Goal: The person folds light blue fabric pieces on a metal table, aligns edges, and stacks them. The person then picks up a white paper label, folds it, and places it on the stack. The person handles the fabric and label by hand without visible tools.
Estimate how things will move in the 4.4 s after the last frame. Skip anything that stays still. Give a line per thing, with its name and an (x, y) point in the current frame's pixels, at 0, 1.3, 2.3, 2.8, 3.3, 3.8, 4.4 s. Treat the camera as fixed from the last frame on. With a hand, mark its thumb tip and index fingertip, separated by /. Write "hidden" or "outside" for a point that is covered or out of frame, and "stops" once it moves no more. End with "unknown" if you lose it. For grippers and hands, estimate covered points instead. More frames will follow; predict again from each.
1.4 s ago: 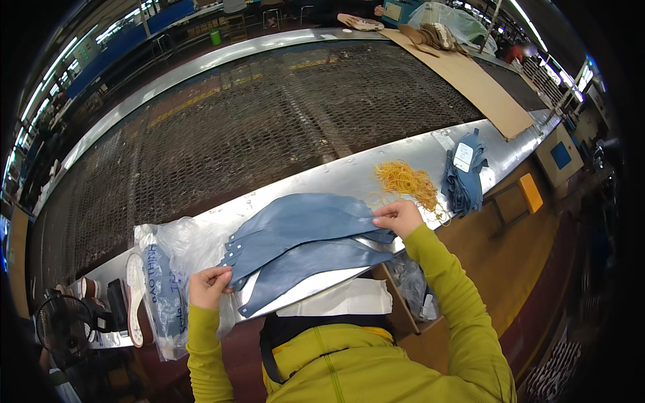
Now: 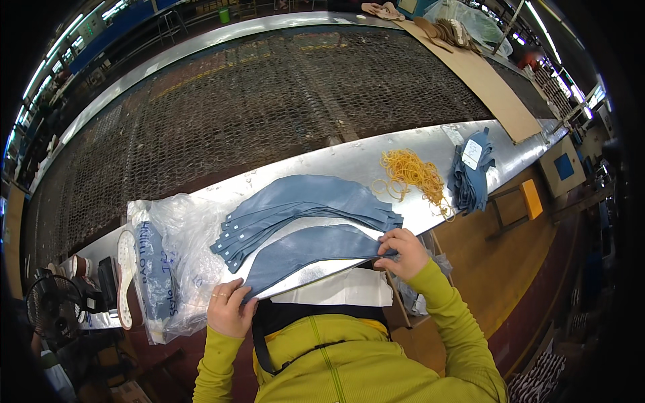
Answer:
curved light blue fabric piece: (310, 189) (298, 190) (312, 187) (313, 190) (312, 243) (316, 243) (311, 247)
left hand: (250, 299)/(246, 289) (243, 226)/(237, 218) (240, 219)/(234, 217) (242, 229)/(239, 227) (232, 277)/(230, 272) (254, 295)/(247, 280) (257, 243)/(245, 236)
right hand: (379, 263)/(385, 254) (381, 196)/(385, 193) (376, 191)/(375, 186) (381, 194)/(382, 193) (391, 234)/(390, 229) (393, 251)/(396, 243) (389, 220)/(394, 210)

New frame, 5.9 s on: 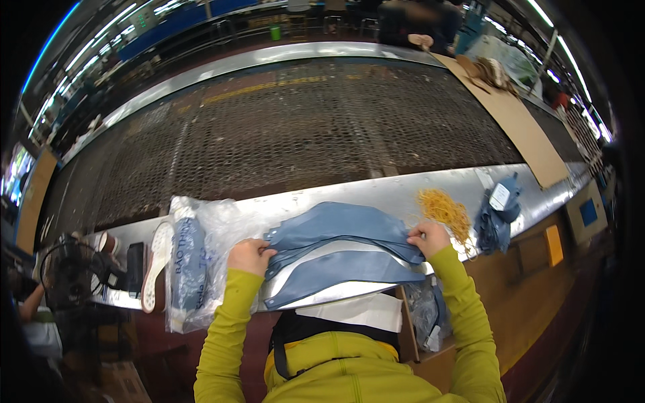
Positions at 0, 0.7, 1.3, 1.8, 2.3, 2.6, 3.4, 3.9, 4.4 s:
curved light blue fabric piece: (339, 220) (343, 236) (345, 265) (342, 268) (343, 268) (333, 268) stops
left hand: (274, 252)/(266, 248) (260, 258)/(263, 252) (269, 301)/(269, 294) (286, 309)/(281, 288) (294, 306)/(289, 284) (301, 302)/(289, 274) (272, 267)/(256, 247) (272, 262)/(261, 256) (275, 237)/(273, 231)
right hand: (410, 241)/(412, 237) (422, 245)/(422, 241) (416, 277)/(420, 270) (415, 285)/(416, 265) (402, 288)/(408, 267) (356, 285)/(348, 242) (374, 251)/(373, 227) (405, 235)/(408, 226) (414, 228)/(417, 228)

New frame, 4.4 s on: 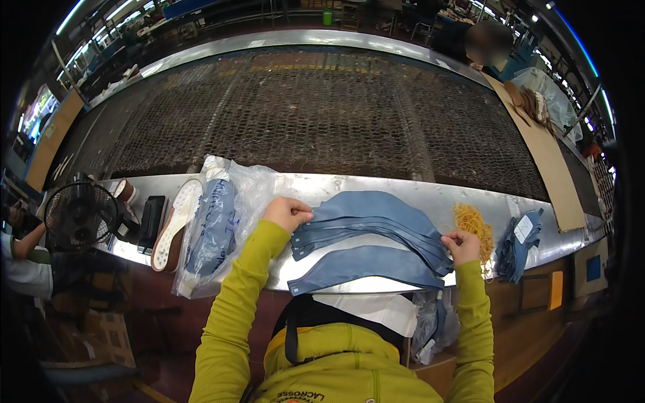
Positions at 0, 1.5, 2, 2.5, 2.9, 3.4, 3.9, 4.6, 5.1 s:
curved light blue fabric piece: (373, 206) (367, 261) stops
curved light blue fabric piece: hidden (374, 212) (374, 212) (374, 212) (377, 211) (383, 215) (386, 218) (381, 220) (387, 227)
left hand: (309, 217)/(308, 210) (295, 284)/(296, 276) (312, 299)/(308, 262) (311, 229)/(305, 221) (324, 208)/(322, 200) (319, 206)/(316, 203) (307, 213)/(307, 210) (312, 229)/(311, 214) (311, 234)/(308, 231)
right hand: (443, 238)/(445, 239) (434, 283)/(434, 278) (428, 298)/(438, 277) (445, 257)/(450, 248) (440, 258)/(445, 253) (432, 256)/(436, 253) (432, 260)/(437, 260) (439, 269)/(442, 265) (444, 264)/(445, 261)

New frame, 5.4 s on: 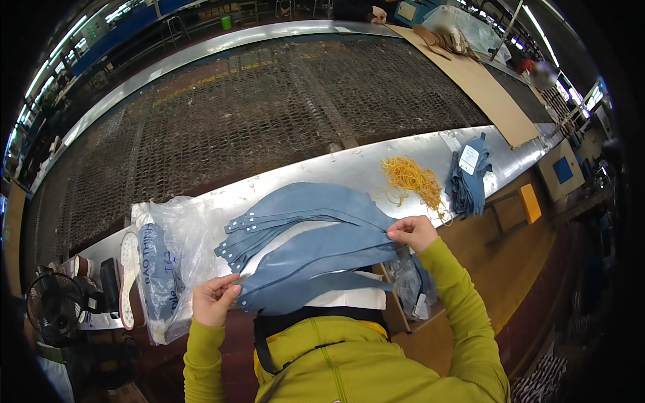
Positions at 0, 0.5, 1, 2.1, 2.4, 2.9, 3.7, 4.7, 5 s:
curved light blue fabric piece: (321, 264) (321, 264) (321, 264) (317, 252) (301, 255) (285, 260) (288, 258) (290, 259) (314, 247)
curved light blue fabric piece: (316, 242) (312, 238) (308, 195) (305, 204) stops
left hand: (239, 286)/(239, 276) (236, 275)/(239, 267) (231, 231)/(236, 226) (290, 297)/(284, 266) (272, 306)/(261, 281) (261, 309)/(241, 281) (256, 310)/(245, 293) (261, 305)/(254, 284) (264, 306)/(259, 287)
right hand: (387, 236)/(387, 233) (385, 235)/(385, 231) (386, 192)/(387, 185) (355, 268)/(349, 224) (337, 265)/(317, 226) (320, 266)/(296, 223) (324, 268)/(302, 223) (316, 265)/(288, 224) (378, 255)/(372, 229)

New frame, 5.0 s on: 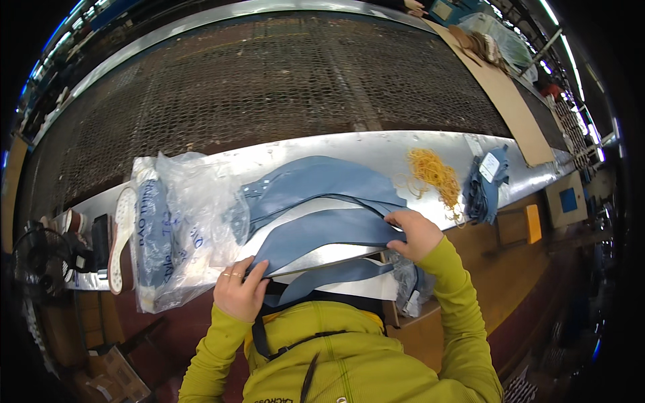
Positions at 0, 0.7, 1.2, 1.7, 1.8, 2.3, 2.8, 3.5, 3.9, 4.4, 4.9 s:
curved light blue fabric piece: (329, 274) (329, 274) (330, 272) (358, 312) (354, 313) (320, 225) (329, 224) (332, 219) (332, 213) (320, 227) (320, 227)
curved light blue fabric piece: (322, 180) (322, 180) (322, 180) (322, 180) (322, 180) (322, 180) (322, 180) (322, 180) (322, 180) (305, 181) (323, 182)
clear plastic bag with blue writing: (187, 228) (187, 228) (187, 228) (187, 228) (187, 228) (187, 228) (187, 228) (187, 228) (187, 228) (164, 221) (175, 225)
left hand: (264, 282)/(264, 262) (262, 278)/(259, 266) (291, 301)/(287, 288) (304, 324)/(336, 317) (290, 317)/(325, 308) (258, 255)/(256, 247) (267, 279)/(265, 244) (270, 273)/(268, 258) (280, 269)/(271, 256) (216, 222)/(203, 204) (260, 222)/(250, 210)
right hand: (390, 245)/(388, 217) (396, 251)/(400, 236) (374, 277)/(380, 267) (368, 293)/(364, 276) (377, 289)/(372, 281) (383, 226)/(384, 222) (398, 234)/(397, 230) (389, 248)/(391, 230) (395, 236)/(396, 221) (314, 192)/(309, 182) (295, 203)/(280, 187)

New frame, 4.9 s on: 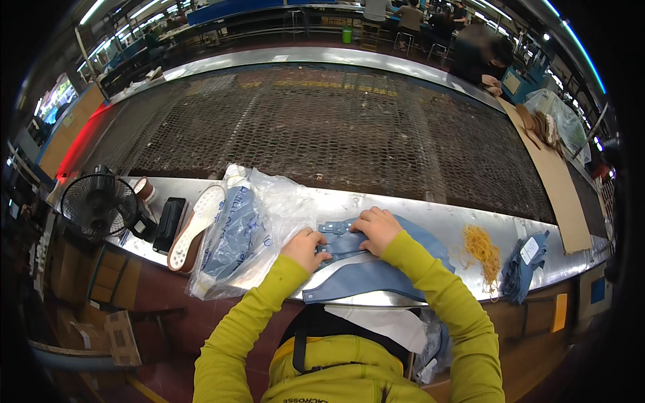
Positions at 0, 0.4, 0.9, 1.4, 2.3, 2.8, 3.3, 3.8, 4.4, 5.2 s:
curved light blue fabric piece: (387, 238) (389, 240) (379, 240) (388, 238) (385, 243) (381, 275) (380, 276) (380, 276) (380, 276) hidden
curved light blue fabric piece: hidden hidden (388, 226) (388, 226) (388, 226) (388, 226) (388, 226) (394, 229) (389, 275) (389, 275)
left hand: (328, 256)/(323, 243) (329, 258)/(326, 246) (318, 252)/(318, 250) (307, 252)/(306, 249) (301, 245)/(300, 241) (301, 293)/(303, 287) (315, 306)/(324, 274) (348, 231)/(348, 220) (343, 235)/(341, 226) (335, 234)/(334, 229)
right hand: (363, 248)/(354, 231) (362, 249)/(354, 232) (402, 252)/(406, 236) (431, 246)/(433, 239) (449, 268)/(450, 265) (439, 300)/(439, 298) (435, 311)/(441, 287) (443, 278)/(448, 263) (443, 288)/(451, 275) (446, 275)/(449, 275)

